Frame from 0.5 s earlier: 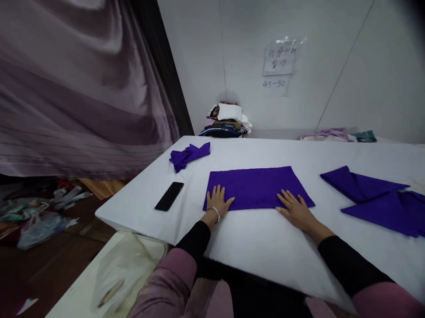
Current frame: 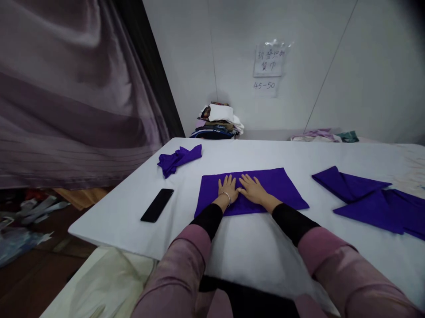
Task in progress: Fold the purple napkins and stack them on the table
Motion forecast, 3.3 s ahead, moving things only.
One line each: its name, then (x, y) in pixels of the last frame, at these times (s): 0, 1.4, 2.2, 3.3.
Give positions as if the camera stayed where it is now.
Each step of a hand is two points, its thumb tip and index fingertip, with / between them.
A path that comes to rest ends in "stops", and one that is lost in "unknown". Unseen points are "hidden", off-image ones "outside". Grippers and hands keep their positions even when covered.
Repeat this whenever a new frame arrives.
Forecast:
left hand: (239, 188)/(235, 179) (218, 180)/(209, 174) (235, 201)/(228, 189) (220, 203)/(212, 192)
right hand: (239, 190)/(240, 180) (253, 186)/(254, 177) (244, 207)/(246, 192) (276, 211)/(276, 196)

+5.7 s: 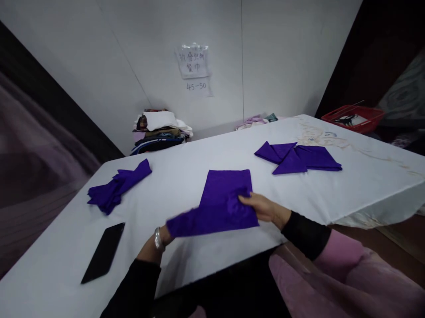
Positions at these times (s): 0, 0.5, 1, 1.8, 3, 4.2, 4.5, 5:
purple cloth napkin: (222, 205) (228, 191) stops
left hand: (195, 210)/(205, 212) (212, 186)/(210, 189) (205, 188)/(207, 189) (206, 188)/(205, 187) (236, 199)/(231, 188) (213, 194)/(210, 185) (225, 192)/(219, 182) (224, 193)/(219, 183)
right hand: (237, 198)/(228, 201) (243, 176)/(240, 177) (245, 175)/(244, 169) (250, 177)/(250, 164) (234, 181)/(236, 171) (236, 222)/(230, 202) (235, 222)/(230, 202) (231, 179)/(233, 170)

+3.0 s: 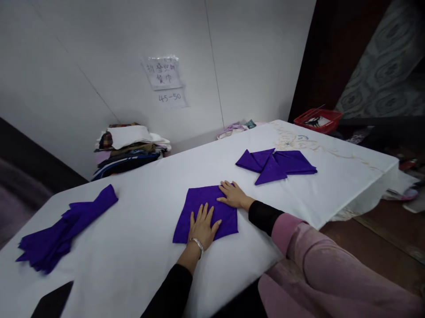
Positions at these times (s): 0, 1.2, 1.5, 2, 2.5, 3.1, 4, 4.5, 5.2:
left hand: (220, 220)/(214, 207) (194, 217)/(190, 207) (208, 213)/(201, 201) (207, 214)/(201, 202) (182, 229)/(182, 217) (208, 192)/(201, 185) (206, 213)/(199, 202) (207, 212)/(199, 201) (213, 215)/(202, 201)
right hand: (217, 199)/(218, 186) (220, 252)/(213, 225) (220, 251)/(213, 226) (213, 198)/(214, 185) (214, 197)/(215, 185) (213, 198)/(215, 185) (214, 197)/(216, 185) (214, 220)/(211, 203) (232, 188)/(228, 179)

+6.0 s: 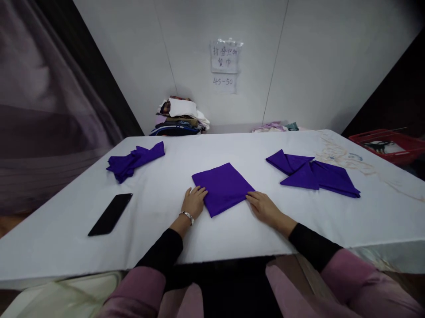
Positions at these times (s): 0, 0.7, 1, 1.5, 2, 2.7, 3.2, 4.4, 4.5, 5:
purple cloth napkin: (223, 187) (220, 187) (216, 192) (204, 192) (203, 192) (199, 195) (198, 199) (196, 204) stops
left hand: (201, 199)/(210, 193) (191, 204)/(200, 197) (191, 216)/(204, 204) (179, 209)/(187, 201) (191, 222)/(201, 214) (202, 218)/(207, 210) (199, 219)/(206, 213) (179, 213)/(175, 205) stops
right hand: (253, 202)/(246, 195) (239, 207)/(234, 208) (222, 225)/(212, 219) (222, 217)/(213, 208) (240, 201)/(228, 196) (228, 205)/(218, 204) (227, 215)/(215, 207) (208, 192)/(210, 194) stops

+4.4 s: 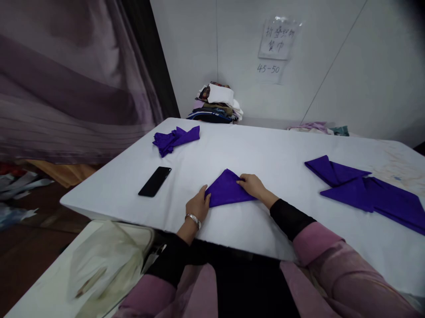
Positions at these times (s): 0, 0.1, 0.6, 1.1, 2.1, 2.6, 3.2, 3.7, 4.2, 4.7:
purple cloth napkin: (228, 190) (228, 190) (226, 190) (226, 189) (230, 188) (232, 187) (230, 187) (232, 186) (247, 198) (250, 196)
right hand: (238, 182)/(239, 184) (237, 182)/(239, 184) (235, 182)/(238, 182) (235, 181)/(239, 177) (248, 200)/(248, 183) (245, 208)/(244, 185) (247, 204)/(246, 187) (237, 195)/(231, 191) (263, 201)/(253, 195) (253, 220)/(242, 214)

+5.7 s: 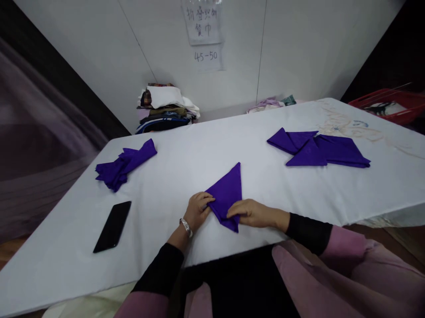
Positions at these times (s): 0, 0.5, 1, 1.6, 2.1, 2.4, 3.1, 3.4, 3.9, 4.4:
left hand: (210, 205)/(216, 200) (202, 196)/(211, 188) (203, 191)/(202, 190) (205, 191)/(202, 183) (204, 190)/(204, 185) (203, 190)/(206, 188) (202, 186)/(205, 187) (205, 187)/(206, 187) (192, 184)/(194, 179) (215, 192)/(211, 180)
right hand: (236, 221)/(226, 219) (231, 224)/(219, 221) (214, 187)/(208, 181) (213, 185)/(209, 183) (214, 186)/(211, 186) (210, 184)/(206, 182) (211, 182)/(207, 179) (233, 185)/(226, 179) (266, 192)/(253, 189) (218, 195)/(212, 183)

